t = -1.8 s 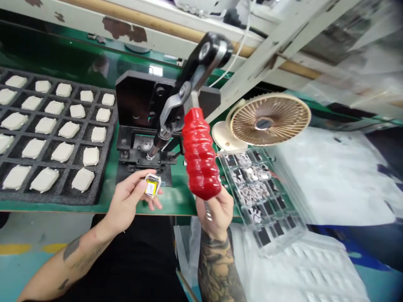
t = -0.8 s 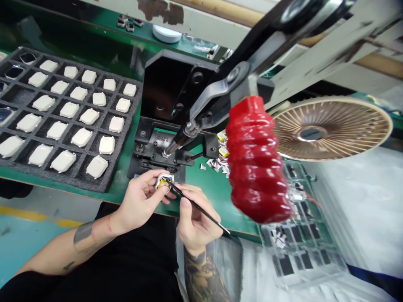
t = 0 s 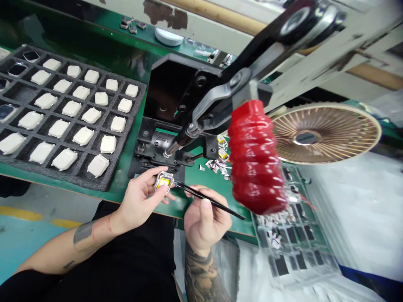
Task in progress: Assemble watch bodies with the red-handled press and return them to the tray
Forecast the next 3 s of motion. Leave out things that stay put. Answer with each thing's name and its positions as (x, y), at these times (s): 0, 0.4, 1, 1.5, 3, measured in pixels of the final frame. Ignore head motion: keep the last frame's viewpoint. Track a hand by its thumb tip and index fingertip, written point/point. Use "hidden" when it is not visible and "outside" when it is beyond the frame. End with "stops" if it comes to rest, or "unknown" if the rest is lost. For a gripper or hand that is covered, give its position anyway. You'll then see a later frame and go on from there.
white watch body: (164, 182) (166, 186) (172, 191) (171, 191) (173, 202)
black tweezers: (208, 200) (308, 261) hidden hidden (202, 195)
left hand: (173, 188)/(171, 172) (169, 183)/(168, 171) (177, 197)/(176, 194) (166, 195)/(179, 182) (166, 201)/(174, 197)
right hand: (202, 196)/(202, 191) (323, 231)/(298, 235) (206, 183)/(205, 168) (179, 198)/(182, 186) (178, 206)/(179, 201)

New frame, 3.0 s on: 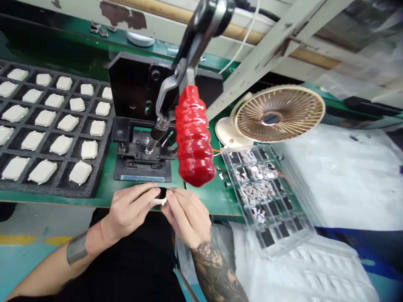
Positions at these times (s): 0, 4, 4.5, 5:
white watch body: (160, 196) hidden hidden (173, 189)
left hand: (153, 196)/(160, 192) outside unknown

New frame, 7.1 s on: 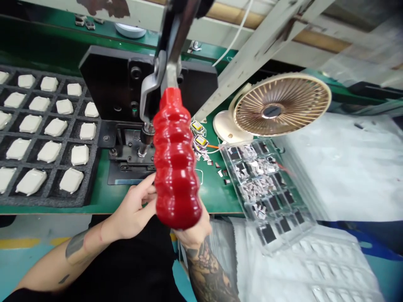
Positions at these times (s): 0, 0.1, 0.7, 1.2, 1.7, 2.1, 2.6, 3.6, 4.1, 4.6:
white watch body: (154, 188) (153, 188) (150, 188) (153, 195) (154, 192) (160, 197) (165, 200) (156, 198) hidden hidden
left hand: (164, 196)/(169, 171) (163, 192)/(169, 171) (163, 195)/(158, 179) (165, 208)/(163, 199) (163, 202)/(158, 190) (167, 203)/(170, 201) (169, 203)/(171, 206) (165, 202)/(161, 203) unknown
right hand: (164, 200)/(160, 192) (164, 201)/(161, 191) (204, 220)/(207, 212) (310, 255)/(299, 243) (265, 203)/(257, 200) (265, 211)/(262, 206) (180, 196)/(176, 196) (164, 215)/(169, 199) outside/(295, 300) outside

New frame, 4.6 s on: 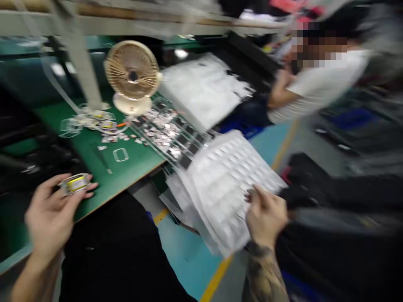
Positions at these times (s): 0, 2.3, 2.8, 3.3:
white watch body: hidden (55, 188) (69, 184) (28, 217)
cream watch back cover: (250, 195) (54, 187) (68, 184) (28, 217)
right hand: (248, 190)/(246, 185) (7, 172)/(13, 122) unknown

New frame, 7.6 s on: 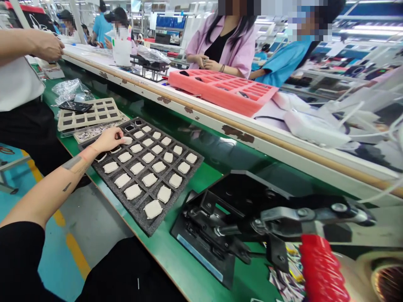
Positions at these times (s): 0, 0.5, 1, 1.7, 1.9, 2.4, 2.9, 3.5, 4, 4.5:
white watch body: hidden hidden (131, 158) (203, 262) (202, 263) (201, 257) (202, 262) (203, 269) (202, 267) (197, 270)
black tweezers: hidden hidden outside (232, 299) (232, 300) (239, 294) outside (246, 290) stops
left hand: (126, 142)/(124, 138) (122, 143)/(120, 141) (134, 161)/(137, 153) (206, 268)/(210, 254) (206, 268)/(210, 254) (206, 265)/(209, 246) (200, 261)/(205, 248) (205, 271)/(202, 260) (207, 277)/(202, 263) (199, 277)/(198, 262)

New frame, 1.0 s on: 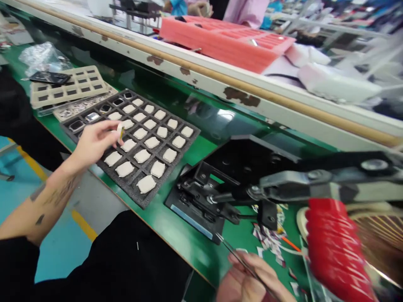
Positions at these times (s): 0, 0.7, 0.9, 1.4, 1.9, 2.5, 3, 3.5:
white watch body: (120, 132) (197, 224) (196, 225) (195, 221) (196, 225) (196, 230) (195, 228) (191, 231)
black tweezers: (246, 265) (222, 252) (222, 252) (229, 246) outside (235, 242) stops
left hand: (123, 135)/(126, 127) (200, 229)/(204, 217) (200, 229)/(204, 217) (200, 227)/(203, 211) (194, 224)/(199, 213) (198, 232)/(196, 223) (200, 236)/(196, 225) (193, 237)/(193, 224)
right hand: (254, 272)/(261, 273) (222, 252)/(227, 246) (222, 251)/(228, 246) (241, 257)/(243, 250) outside (231, 265)/(244, 250) outside outside/(317, 299)

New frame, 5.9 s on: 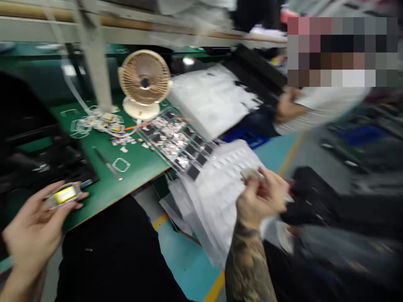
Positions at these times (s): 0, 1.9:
cream watch back cover: (251, 175) (61, 194)
left hand: (80, 198)/(68, 184) (66, 207)/(63, 185)

